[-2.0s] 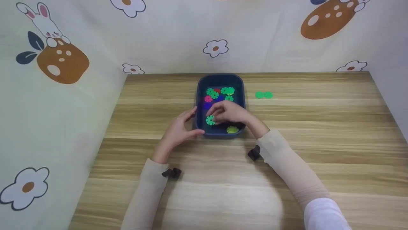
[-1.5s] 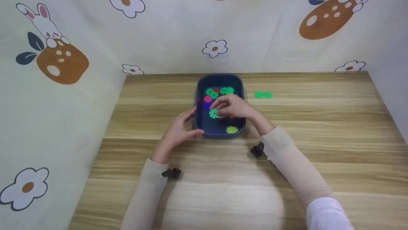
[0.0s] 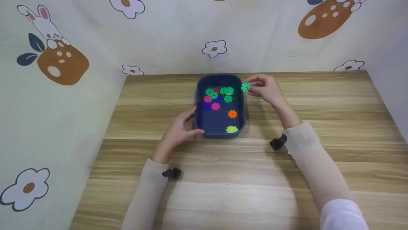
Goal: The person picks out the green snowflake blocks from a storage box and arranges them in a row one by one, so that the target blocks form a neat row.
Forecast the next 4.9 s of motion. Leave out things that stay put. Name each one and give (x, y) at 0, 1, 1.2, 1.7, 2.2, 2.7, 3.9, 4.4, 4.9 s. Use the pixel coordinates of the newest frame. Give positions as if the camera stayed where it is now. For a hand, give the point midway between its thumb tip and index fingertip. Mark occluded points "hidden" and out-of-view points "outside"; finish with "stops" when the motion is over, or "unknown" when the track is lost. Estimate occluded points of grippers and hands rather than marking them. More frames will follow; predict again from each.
green snowflake block: (246, 88) (271, 85) (273, 87) (276, 91) (276, 93) stops
right hand: (244, 87) (270, 86) (273, 87) (275, 90) (275, 93) (275, 94) (269, 85) (253, 82) (233, 85)

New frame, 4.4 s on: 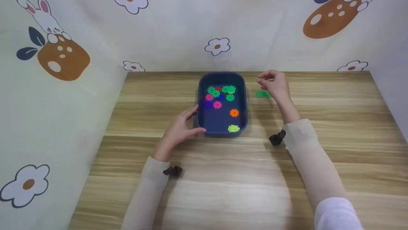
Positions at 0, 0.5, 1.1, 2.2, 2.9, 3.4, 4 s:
green snowflake block: (216, 93) (216, 93) (216, 93) (210, 107) (209, 114) stops
right hand: (256, 81) (236, 84) (215, 89) (208, 107) (207, 115) (206, 114) (205, 112)

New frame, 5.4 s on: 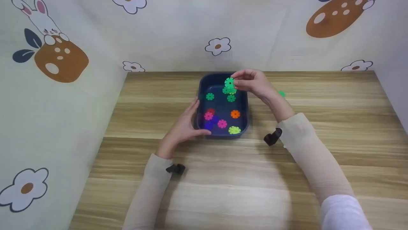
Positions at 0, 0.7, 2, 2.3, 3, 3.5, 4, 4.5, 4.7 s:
green snowflake block: (229, 83) (267, 77) (289, 93) stops
right hand: (230, 82) (268, 77) (290, 92) (291, 94) (289, 96) (290, 93) (276, 85) (251, 84) (242, 84)

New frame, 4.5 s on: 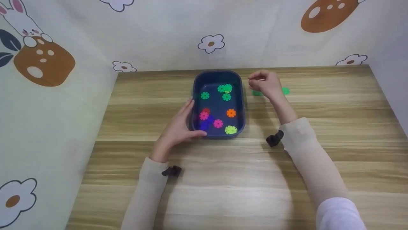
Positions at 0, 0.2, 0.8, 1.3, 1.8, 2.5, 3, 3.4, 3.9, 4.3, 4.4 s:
green snowflake block: (205, 95) (205, 95) (205, 95) (205, 95) (200, 102) (197, 108) (198, 121) (198, 123) stops
right hand: (246, 82) (237, 82) (215, 87) (207, 90) (198, 103) (197, 110) (195, 111) (197, 123) stops

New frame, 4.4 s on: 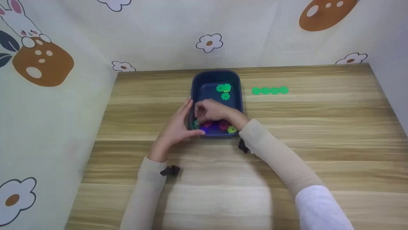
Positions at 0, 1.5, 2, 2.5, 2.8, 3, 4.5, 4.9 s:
green snowflake block: (197, 123) (201, 108) (203, 103) (207, 98) (209, 96) (211, 94) (252, 80) (266, 79)
right hand: (195, 123) (199, 106) (203, 101) (206, 97) (209, 94) (211, 92) (252, 79) (266, 79)

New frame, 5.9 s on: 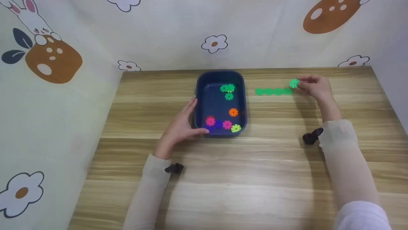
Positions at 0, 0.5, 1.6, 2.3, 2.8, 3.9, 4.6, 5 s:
right hand: (294, 84) (298, 87) (297, 90) (298, 89) (300, 88) (296, 83) (286, 82) (278, 81)

